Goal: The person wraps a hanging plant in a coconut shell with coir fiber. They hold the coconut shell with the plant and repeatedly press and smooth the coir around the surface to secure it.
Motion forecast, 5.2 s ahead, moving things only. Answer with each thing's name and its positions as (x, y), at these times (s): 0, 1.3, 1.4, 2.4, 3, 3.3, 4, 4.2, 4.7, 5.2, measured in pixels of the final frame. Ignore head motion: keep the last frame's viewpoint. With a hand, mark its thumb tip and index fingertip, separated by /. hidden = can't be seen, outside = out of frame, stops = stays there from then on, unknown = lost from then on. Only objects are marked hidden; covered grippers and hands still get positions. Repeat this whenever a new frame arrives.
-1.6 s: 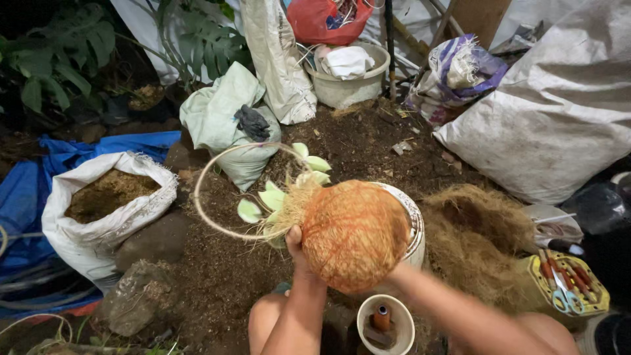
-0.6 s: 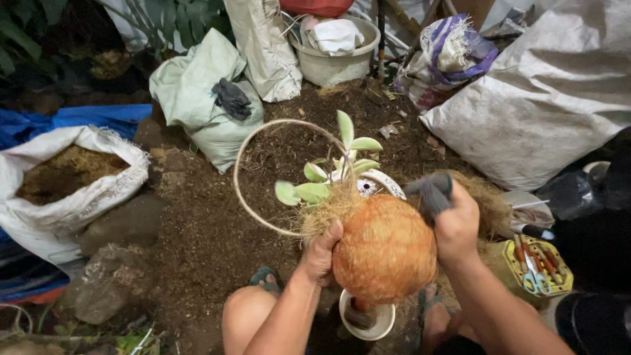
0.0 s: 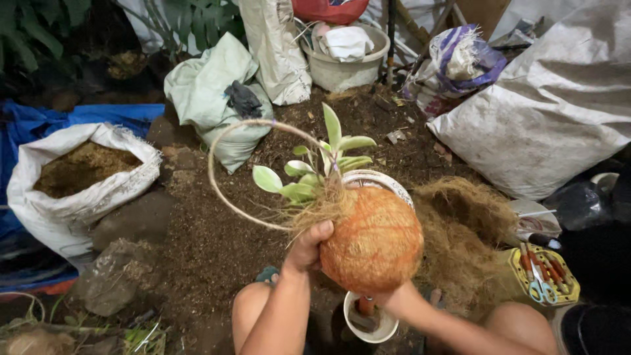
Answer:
coir-wrapped plant ball with hanging hoop: (371, 240) (362, 238) (351, 232) (370, 264) (355, 254) (362, 261) (361, 245) (364, 242) (358, 245) (358, 233)
dark gray thread spool: hidden hidden (384, 312) hidden (374, 226) (377, 215) (381, 193) (383, 198) (386, 210) (351, 316)
left hand: (327, 230)/(350, 196) (341, 222)/(344, 194) (329, 217)/(335, 187) (338, 241)/(350, 209) (344, 235)/(341, 201) (344, 247)/(344, 205) (358, 235)/(352, 209) (354, 230)/(350, 205) (354, 236)/(346, 208) (341, 224)/(331, 195)
right hand: (367, 284)/(357, 261) (367, 281)/(365, 258) (386, 312)/(375, 298) (362, 206)/(357, 207) (375, 236)/(371, 229) (368, 206)/(363, 203) (380, 196)/(380, 200) (359, 210)/(358, 211) (389, 217)/(383, 214) (359, 322)/(350, 306)

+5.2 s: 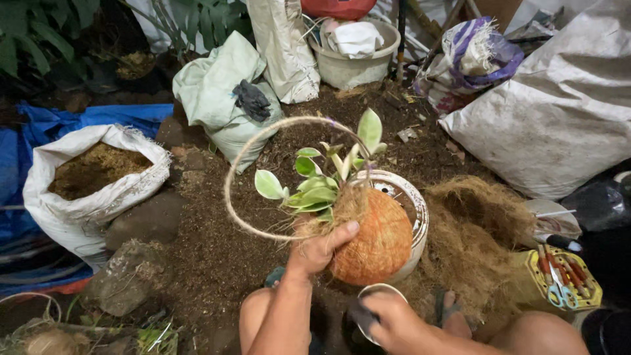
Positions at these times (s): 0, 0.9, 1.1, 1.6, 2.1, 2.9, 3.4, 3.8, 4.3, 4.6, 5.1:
coir-wrapped plant ball with hanging hoop: (371, 236) (373, 226) (377, 236) (370, 235) (382, 221) (359, 211) (390, 225) (399, 234) (403, 247) (402, 234) (401, 233)
dark gray thread spool: (363, 318) (432, 245) (397, 173) (437, 208) (408, 174) (430, 218) (440, 213) hidden hidden hidden hidden
left hand: (353, 227)/(342, 197) (320, 216)/(343, 198) (320, 218)/(345, 203) (311, 217)/(342, 204) (325, 207)/(369, 195) (320, 191)/(340, 186) (320, 199)/(333, 186) (354, 208)/(368, 197) (349, 208)/(377, 199) (357, 205)/(378, 192) (336, 211)/(379, 200)
right hand: (371, 324)/(362, 308) (432, 245)/(428, 239) (392, 177)/(382, 173) (432, 207)/(426, 205) (408, 175)/(398, 171) (432, 219)/(415, 211) (440, 204)/(400, 198) (429, 211)/(402, 202) (443, 199)/(409, 193) (453, 203)/(420, 195) (435, 195)/(413, 192)

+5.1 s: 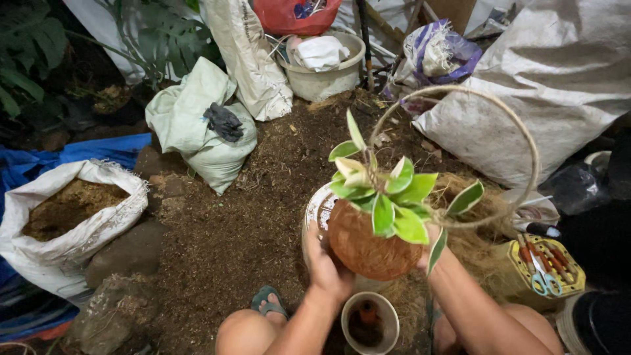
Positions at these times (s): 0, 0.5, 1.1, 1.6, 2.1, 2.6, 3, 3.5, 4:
coir-wrapped plant ball with hanging hoop: (375, 235) (364, 222) (369, 233) (374, 239) (373, 234) (377, 227) (372, 238) (367, 230) (364, 238)
dark gray thread spool: hidden (423, 200) hidden hidden (426, 216) (432, 210) (428, 205) (418, 220) (415, 214)
left hand: (309, 220)/(351, 205) (315, 217)/(342, 199) (308, 208)/(346, 196) (320, 213)/(352, 198) (324, 208)/(347, 201) (314, 216)/(348, 200) (325, 209)/(340, 194) (316, 233)/(323, 211) (314, 216)/(344, 204)
right hand: (404, 195)/(384, 194) (415, 193)/(386, 188) (416, 201)/(380, 198) (416, 207)/(384, 202) (415, 211)/(394, 199) (425, 204)/(394, 192) (429, 204)/(390, 204) (418, 211)/(385, 201) (415, 206)/(378, 201)

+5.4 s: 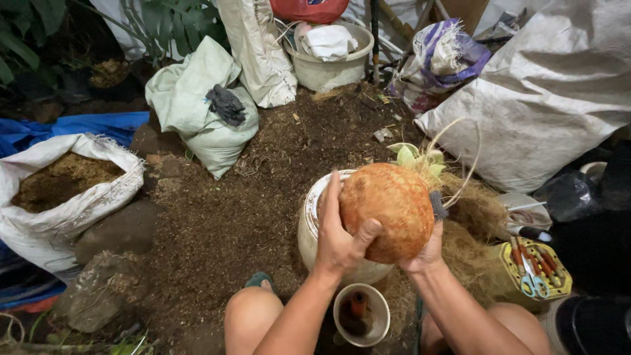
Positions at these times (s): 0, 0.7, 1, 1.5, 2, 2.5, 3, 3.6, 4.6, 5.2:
coir-wrapped plant ball with hanging hoop: (386, 212) (369, 218) (370, 219) (377, 229) (376, 222) (387, 229) (379, 221) (377, 231) (372, 222) (362, 216)
dark gray thread spool: (438, 205) (426, 202) (432, 206) (437, 210) (428, 212) (432, 201) (430, 199) hidden (430, 198) (426, 214)
left hand: (376, 227)/(330, 171) (319, 198)/(348, 189) (318, 207)/(342, 190) (326, 202)/(356, 190) (323, 214)/(342, 194) (341, 182)/(369, 185) (330, 199)/(356, 189) (334, 200)/(364, 191) (320, 207)/(350, 193) (309, 207)/(342, 185)
right hand: (438, 199)/(394, 187) (413, 199)/(406, 205) (431, 204)/(413, 187) (434, 204)/(399, 196) (426, 204)/(390, 192) (426, 191)/(396, 182) (419, 197)/(392, 192) (415, 191)/(393, 185) (423, 195)/(401, 187) (416, 197)/(398, 177)

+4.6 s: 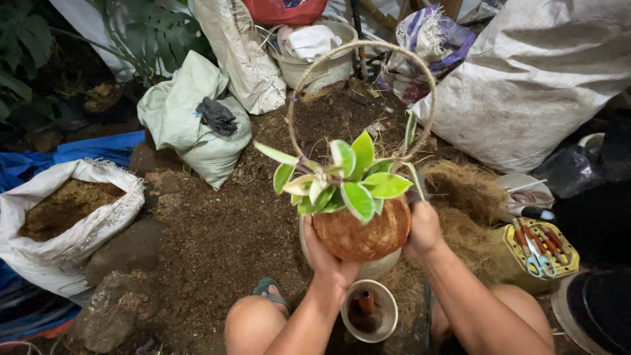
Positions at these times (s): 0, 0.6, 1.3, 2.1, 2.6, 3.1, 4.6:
coir-wrapped plant ball with hanging hoop: (361, 219) (348, 214) (350, 203) (336, 218) (343, 204) (346, 218) (357, 223)
dark gray thread spool: (416, 189) (411, 206) (394, 197) (371, 223) hidden hidden (423, 197)
left hand: (307, 211)/(336, 193) (295, 212)/(325, 186) (286, 207)/(322, 177) (295, 202)/(314, 185) (291, 214)/(320, 187) (301, 206)/(321, 186) (310, 206)/(340, 187)
right hand: (408, 187)/(387, 181) (399, 190)/(380, 172) (371, 195)/(362, 175) (353, 218)/(342, 188) (356, 194)/(350, 167) (358, 215)/(346, 196) (405, 202)/(393, 176)

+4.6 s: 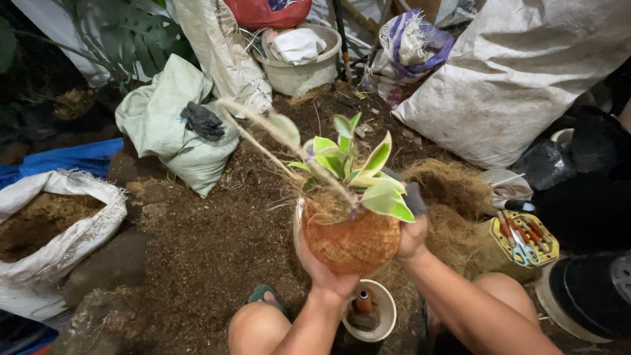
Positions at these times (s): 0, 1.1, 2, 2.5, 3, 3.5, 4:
coir-wrapped plant ball with hanging hoop: (351, 229) (346, 222) (352, 219) (351, 211) (361, 220) (354, 217) (369, 211)
dark gray thread spool: (414, 199) (394, 207) (412, 182) (408, 192) (411, 193) (404, 196) (417, 190)
left hand: (303, 214)/(333, 193) (284, 219)/(323, 193) (281, 220)/(328, 191) (298, 223)/(323, 198) (310, 209)/(341, 198) (295, 208)/(325, 187) (295, 205)/(290, 187)
right hand: (397, 205)/(384, 180) (379, 208)/(371, 176) (406, 175)/(373, 167) (405, 190)/(370, 179) (406, 188)/(372, 179) (400, 191)/(365, 188) (413, 182)/(381, 177)

